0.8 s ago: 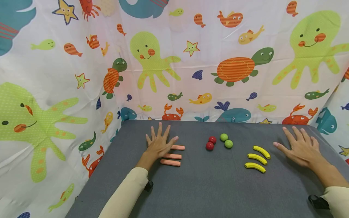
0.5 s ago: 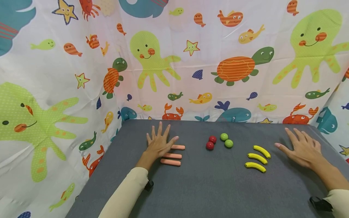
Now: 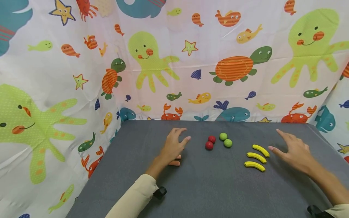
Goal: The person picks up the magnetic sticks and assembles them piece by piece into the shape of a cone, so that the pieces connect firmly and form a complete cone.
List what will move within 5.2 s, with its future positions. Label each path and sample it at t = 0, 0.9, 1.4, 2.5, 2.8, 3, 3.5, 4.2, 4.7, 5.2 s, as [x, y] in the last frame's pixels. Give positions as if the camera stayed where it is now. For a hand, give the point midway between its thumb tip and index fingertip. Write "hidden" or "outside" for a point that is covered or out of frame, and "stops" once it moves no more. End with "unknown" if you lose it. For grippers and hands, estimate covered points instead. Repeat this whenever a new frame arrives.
yellow curved magnetic stick: [255, 165] [255, 165] [253, 166] [249, 165] [245, 163] [240, 164] [235, 170] [233, 174] [234, 176] [227, 181]
red magnetic ball: [209, 145] [209, 145] [210, 148] [209, 152] [211, 156] [215, 162] [219, 166] stops
left hand: [190, 133] [211, 143] [213, 147] [212, 150] [215, 156] [218, 160] [222, 165] [221, 167] [217, 169] [220, 177]
right hand: [272, 138] [252, 162] [251, 166] [247, 165] [242, 164] [239, 165] [233, 170] [230, 173] [225, 166] [220, 166]

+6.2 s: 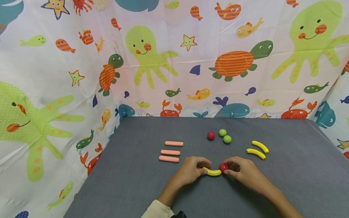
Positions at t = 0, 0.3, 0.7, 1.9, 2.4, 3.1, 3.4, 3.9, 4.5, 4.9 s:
yellow curved magnetic stick: [256, 153] [256, 153] hidden [252, 155] [254, 161] [240, 163] [235, 165] stops
left hand: [212, 167] [218, 166] [225, 169] [225, 172] [225, 172] [225, 171] [225, 171] [225, 171] [224, 171] [212, 172]
right hand: [224, 168] [224, 169] [234, 155] [251, 152] [249, 158] [238, 157] [233, 158] stops

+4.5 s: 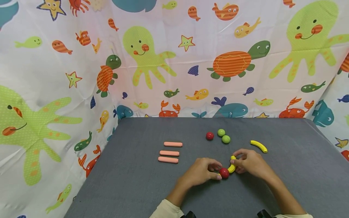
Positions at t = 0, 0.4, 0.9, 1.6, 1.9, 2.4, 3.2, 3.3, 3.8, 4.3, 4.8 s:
yellow curved magnetic stick: hidden [213, 174] [222, 181] [233, 185] stops
yellow curved magnetic stick: [233, 165] [234, 165] [231, 161] [227, 160] stops
red magnetic ball: [224, 173] [225, 171] [230, 173] [233, 172] stops
red magnetic ball: [209, 136] [209, 136] [209, 136] [209, 136] [209, 136] [209, 136] [209, 136] [209, 137] [210, 136] [208, 139] [210, 143]
left hand: [223, 171] [211, 172] [218, 181] [229, 189] [230, 189] [222, 165] [210, 133] [210, 133] [213, 135] [211, 136] [213, 143]

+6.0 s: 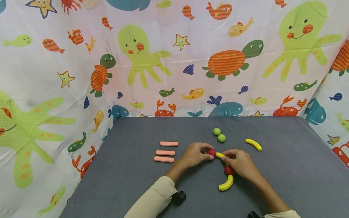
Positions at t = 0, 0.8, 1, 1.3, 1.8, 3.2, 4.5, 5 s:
yellow curved magnetic stick: [227, 184] [227, 184] [227, 184] [228, 183] [226, 185] [201, 168] [197, 152] [197, 151]
yellow curved magnetic stick: [224, 157] [223, 159] [225, 161] [225, 163] [226, 166] [224, 175] [207, 171] [210, 172]
red magnetic ball: [229, 171] [229, 171] [229, 171] [229, 171] [229, 172] [211, 174] [198, 161] [197, 160]
red magnetic ball: [212, 153] [212, 154] [212, 154] [211, 154] [213, 155] [229, 162] [220, 169] [220, 169]
left hand: [215, 152] [216, 166] [221, 178] [223, 183] [220, 184] [202, 159] [201, 146] [207, 150]
right hand: [222, 156] [219, 152] [216, 151] [213, 152] [213, 152] [227, 160] [221, 168] [225, 156]

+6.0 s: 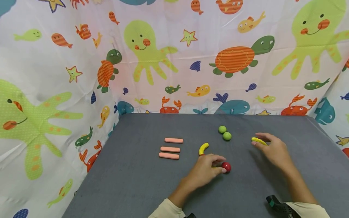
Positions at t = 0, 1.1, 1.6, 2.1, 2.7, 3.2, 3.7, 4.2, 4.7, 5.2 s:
yellow curved magnetic stick: [203, 148] [203, 148] [203, 148] [203, 148] [203, 148] [203, 148] [203, 148] [202, 149] [203, 154] [206, 158]
yellow curved magnetic stick: [214, 170] [214, 170] [214, 170] [214, 170] [214, 170] [214, 170] [214, 170] [211, 169] [218, 173] [224, 176]
yellow curved magnetic stick: [260, 141] [254, 154] [246, 154] [239, 157] [232, 161] [232, 160] [232, 160] [232, 159] [232, 156] [231, 155]
red magnetic ball: [202, 157] [202, 157] [202, 157] [202, 157] [202, 157] [202, 157] [202, 159] [203, 160] [206, 166] [210, 170]
red magnetic ball: [226, 167] [225, 170] [225, 171] [225, 170] [224, 169] [224, 170] [225, 168] [225, 168] [230, 169] [233, 167]
left hand: [227, 165] [226, 169] [226, 169] [226, 168] [226, 168] [226, 168] [211, 150] [206, 150] [205, 153] [209, 156]
right hand: [253, 138] [251, 151] [245, 150] [238, 152] [232, 155] stops

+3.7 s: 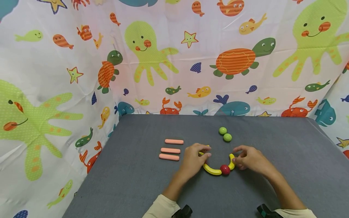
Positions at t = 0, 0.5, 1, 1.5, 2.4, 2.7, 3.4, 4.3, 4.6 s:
yellow curved magnetic stick: [202, 153] [203, 151] [204, 156] [207, 160] stops
yellow curved magnetic stick: [212, 171] [212, 171] [219, 175] [224, 177] stops
red magnetic ball: [203, 160] [203, 162] [207, 167] [211, 172] stops
red magnetic ball: [225, 170] [225, 170] [231, 170] [234, 169] [234, 173] stops
left hand: [212, 151] [206, 151] [205, 154] [209, 158] [211, 158] [211, 156] [214, 138] [222, 128] [223, 129]

